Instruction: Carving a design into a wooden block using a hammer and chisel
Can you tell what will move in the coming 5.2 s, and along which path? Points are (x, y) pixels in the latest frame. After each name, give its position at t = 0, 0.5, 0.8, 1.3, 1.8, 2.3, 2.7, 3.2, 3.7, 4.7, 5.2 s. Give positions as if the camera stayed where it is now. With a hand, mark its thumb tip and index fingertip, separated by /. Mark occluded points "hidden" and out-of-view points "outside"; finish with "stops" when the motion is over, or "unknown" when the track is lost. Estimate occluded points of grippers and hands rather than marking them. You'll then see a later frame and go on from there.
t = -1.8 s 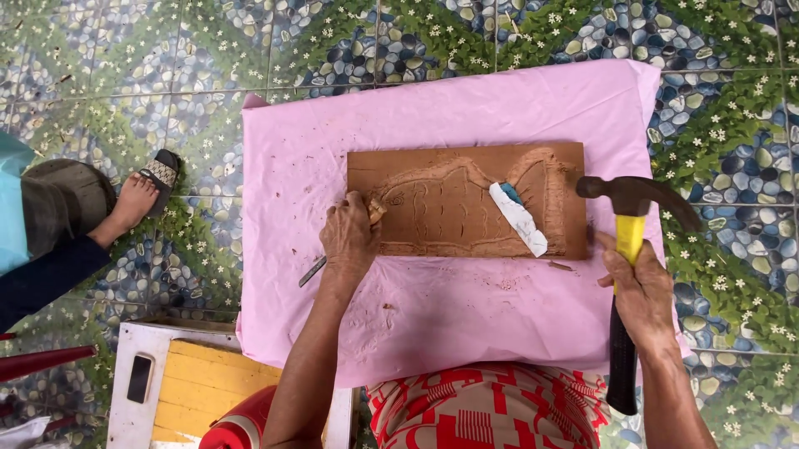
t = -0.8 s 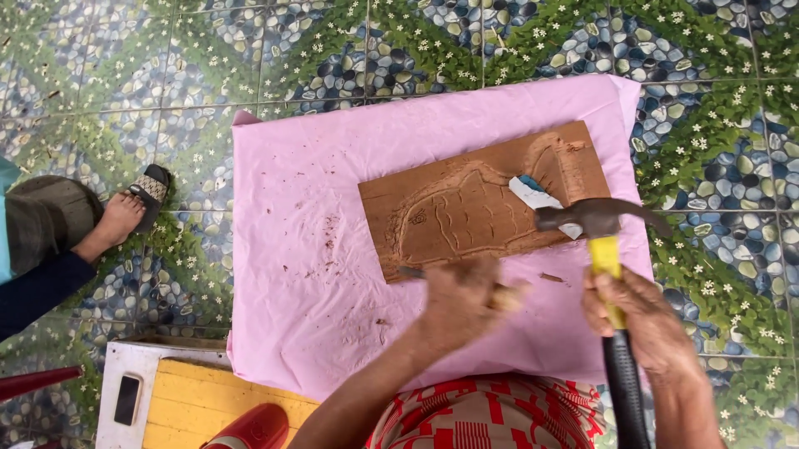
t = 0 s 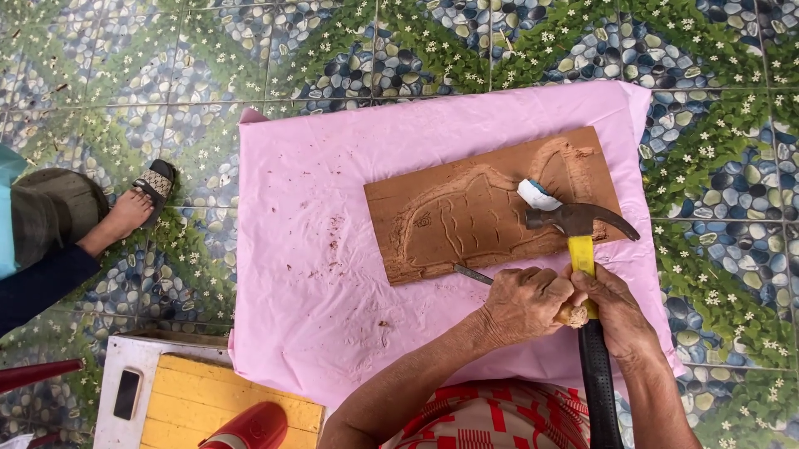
claw hammer with yellow and black handle: (582, 262) (581, 264) (658, 297) (764, 356) (792, 363) (775, 347) (661, 342) (633, 324) (689, 329) (636, 335) (629, 331)
wood-handled chisel: (521, 293) (523, 289) (520, 282) (522, 276) (520, 273) (516, 267) (511, 268) (498, 265) (495, 256) (496, 262) (495, 264)
left hand: (573, 290)/(552, 297) (574, 293)/(562, 285) (571, 273)/(549, 283) (570, 263)/(554, 272) (566, 257)/(545, 272) (578, 272)/(545, 256) (573, 261)/(541, 254) (563, 267)/(528, 251) (546, 257)/(531, 236) (551, 255)/(528, 253) (558, 260)/(527, 255)
right hand: (574, 276)/(565, 275) (574, 276)/(563, 275) (642, 312)/(626, 310) (723, 377)/(718, 370) (747, 376)/(744, 370) (755, 365)/(740, 371) (647, 354)/(643, 359) (626, 338)/(618, 348) (665, 338)/(667, 344) (620, 345)/(609, 348) (613, 341)/(605, 350)

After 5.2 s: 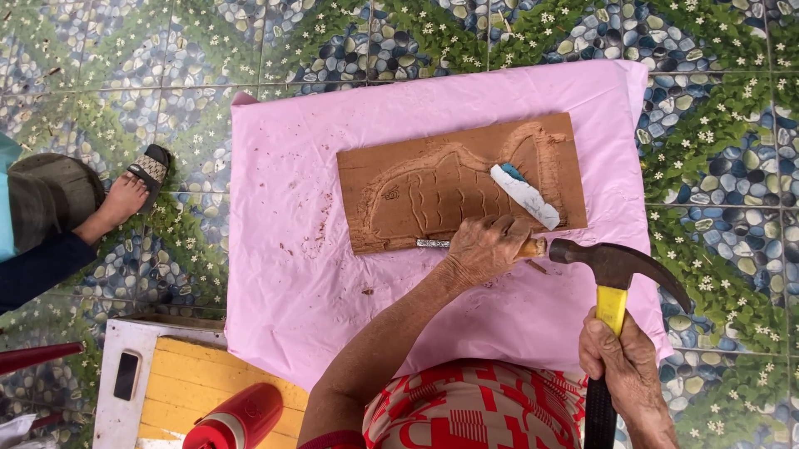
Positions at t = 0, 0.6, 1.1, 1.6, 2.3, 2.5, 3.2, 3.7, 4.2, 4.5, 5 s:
claw hammer with yellow and black handle: (611, 311) (761, 316) (649, 292) (673, 298) (654, 286) (599, 297) (598, 307) (594, 316) (737, 354) (578, 326) (591, 322)
wood-handled chisel: (481, 246) (479, 243) (471, 239) (469, 238) (469, 237) (468, 239) (460, 247) (458, 255) (458, 251) (447, 248) (448, 246)
left hand: (543, 241)/(512, 237) (535, 239)/(509, 230) (511, 227)/(498, 230) (518, 226)/(496, 229) (524, 228)/(504, 216) (526, 232)/(502, 228) (509, 236)/(495, 237) (505, 248)/(491, 249) (510, 249)/(488, 244) (491, 241)/(476, 243) (508, 256)/(480, 238)
right hand: (594, 321)/(587, 329) (708, 333)/(707, 335) (628, 306)/(624, 323) (647, 315)/(644, 323) (629, 298)/(628, 310) (589, 313)/(580, 320) (582, 317)/(579, 327) (578, 331)/(570, 332) (673, 351)/(656, 366) (569, 343)/(571, 333) (575, 333)/(567, 334)

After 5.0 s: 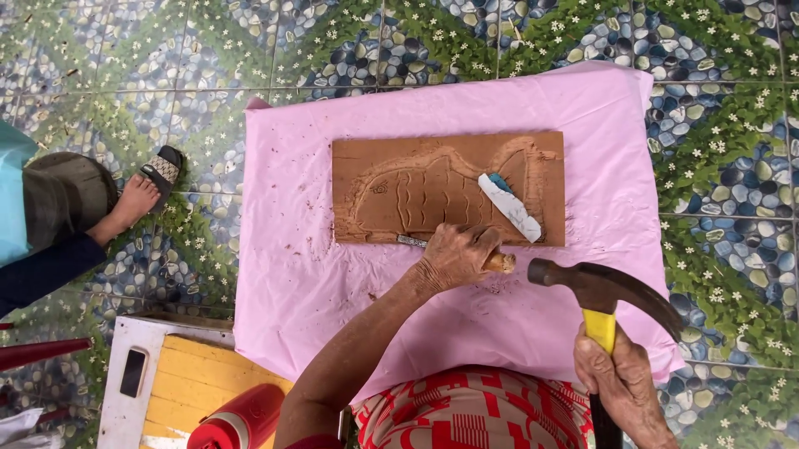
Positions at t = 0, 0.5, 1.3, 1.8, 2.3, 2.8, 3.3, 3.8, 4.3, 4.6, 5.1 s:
claw hammer with yellow and black handle: (599, 332) (585, 328) (609, 313) (590, 316) (588, 318) (551, 293) (580, 296) (556, 285) (533, 274) (588, 288) (595, 288)
wood-handled chisel: (456, 252) (452, 248) (443, 244) (439, 247) (437, 246) (430, 237) (428, 236) (425, 233) (415, 232) stops
left hand: (515, 263)/(487, 245) (497, 248)/(480, 245) (500, 247)/(471, 240) (484, 249)/(469, 243) (477, 248)/(466, 241) (478, 239)/(458, 234) (474, 234)/(454, 229) (465, 215)/(446, 228) (465, 221)/(441, 224) (468, 227)/(444, 218) (459, 219)/(442, 222)
right hand: (582, 343)/(575, 344) (573, 341)/(568, 346) (589, 326)/(587, 337) (573, 327)/(569, 337) (570, 329)/(566, 340) (572, 311)/(571, 321) (597, 314)/(574, 310) (575, 303)/(564, 301) (548, 291)/(545, 278) (571, 303)/(566, 307) (578, 307)/(569, 312)

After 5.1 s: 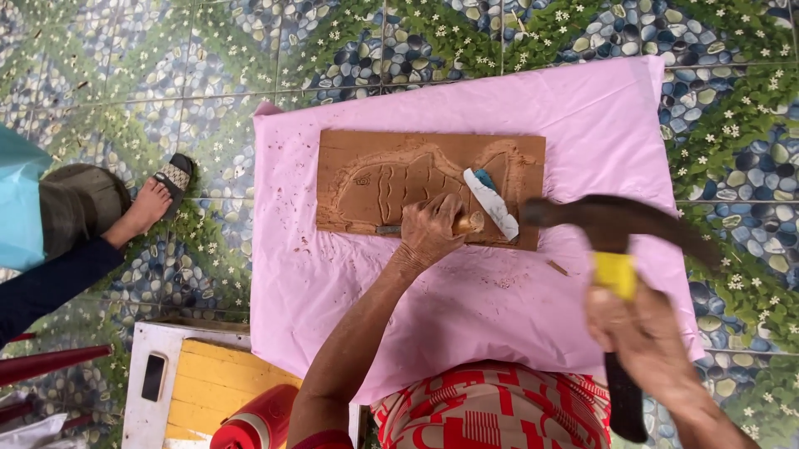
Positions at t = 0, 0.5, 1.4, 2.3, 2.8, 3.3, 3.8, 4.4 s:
claw hammer with yellow and black handle: (613, 276) (585, 262) (557, 262) (559, 205) (601, 170) (624, 182) (544, 234) (541, 236)
wood-handled chisel: (429, 227) (426, 221) (424, 226) (306, 209) (327, 217) (368, 236) (510, 288) (498, 271)
wooden block with carved fish: (429, 187) (429, 187) (429, 187) (421, 185) (453, 180) (467, 182) stops
left hand: (471, 212)/(453, 215) (468, 214)/(450, 206) (465, 216)/(452, 203) (327, 190)/(311, 168) (362, 191)/(351, 196) (389, 216)/(393, 201) (567, 301)/(549, 289) (542, 274)/(535, 270)
right hand: (596, 296)/(586, 301) (574, 287)/(562, 274) (553, 277)/(555, 274) (542, 212)/(549, 215) (581, 174)/(582, 177) (612, 189)/(597, 200) (536, 234)/(522, 234) (538, 235)/(522, 237)

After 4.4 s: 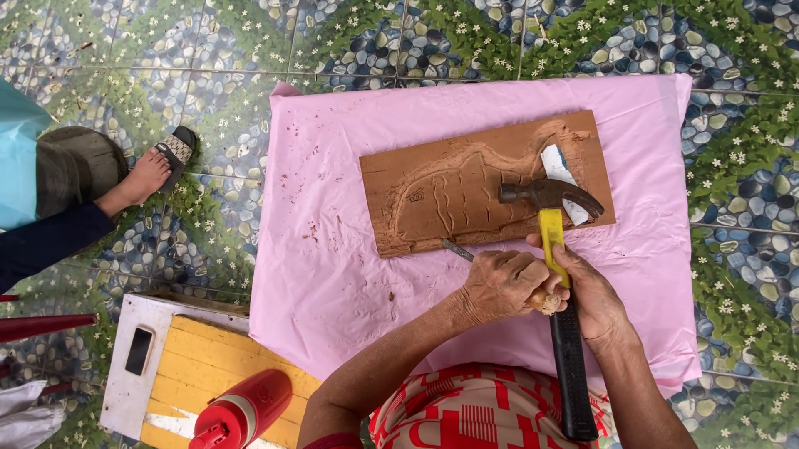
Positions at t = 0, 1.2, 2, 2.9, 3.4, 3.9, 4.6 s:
claw hammer with yellow and black handle: (553, 244) (553, 247) (636, 305) (625, 339) (620, 338) (623, 329) (779, 390)
wood-handled chisel: (504, 276) (497, 267) (498, 256) (494, 257) (493, 254) stops
left hand: (549, 282)/(542, 278) (545, 282)/(524, 270) (535, 235)/(511, 265) (526, 239)/(513, 259) (521, 251)/(523, 253) (534, 250)/(521, 249) (529, 228)/(510, 254)
right hand: (550, 243)/(533, 243) (547, 251)/(536, 246) (619, 329)/(605, 309) (599, 369)/(624, 342) (601, 357)/(602, 344) (603, 361)/(632, 335) (730, 371)/(720, 393)

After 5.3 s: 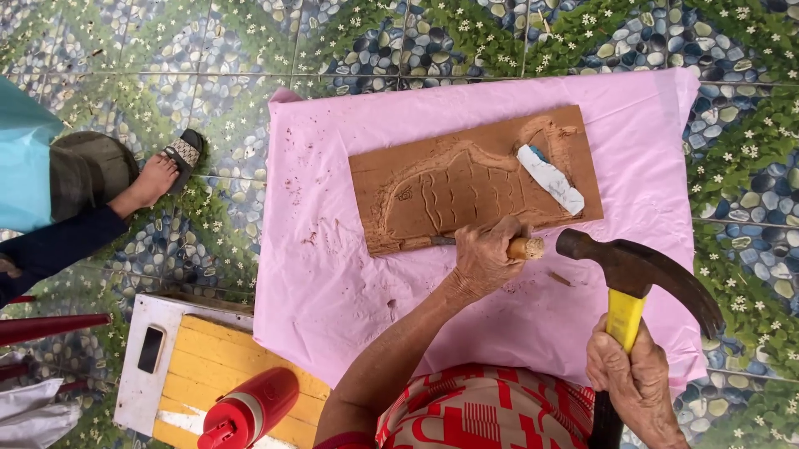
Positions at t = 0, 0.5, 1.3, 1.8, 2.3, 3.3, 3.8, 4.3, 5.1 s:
claw hammer with yellow and black handle: (623, 319) (650, 337) (717, 340) (647, 313) (698, 327) (697, 325) (636, 299) (721, 321) (596, 295)
wood-handled chisel: (487, 244) (483, 244) (482, 242) (480, 239) (478, 236) (475, 233) (471, 233) stops
left hand: (524, 225)/(513, 241) (524, 238)/(509, 243) (522, 224)/(505, 242) (514, 221)/(498, 244) (516, 225)/(502, 234) (506, 222)/(501, 229) (522, 229)/(501, 228) (502, 226)/(499, 230) (515, 234)/(507, 222)
right hand: (597, 334)/(600, 337) (633, 349)/(623, 352) (666, 354)/(661, 344) (616, 330)/(622, 342) (649, 347)/(643, 357) (648, 344)/(642, 351) (608, 321)/(611, 330) (660, 340)/(653, 347) (584, 324)/(576, 323)

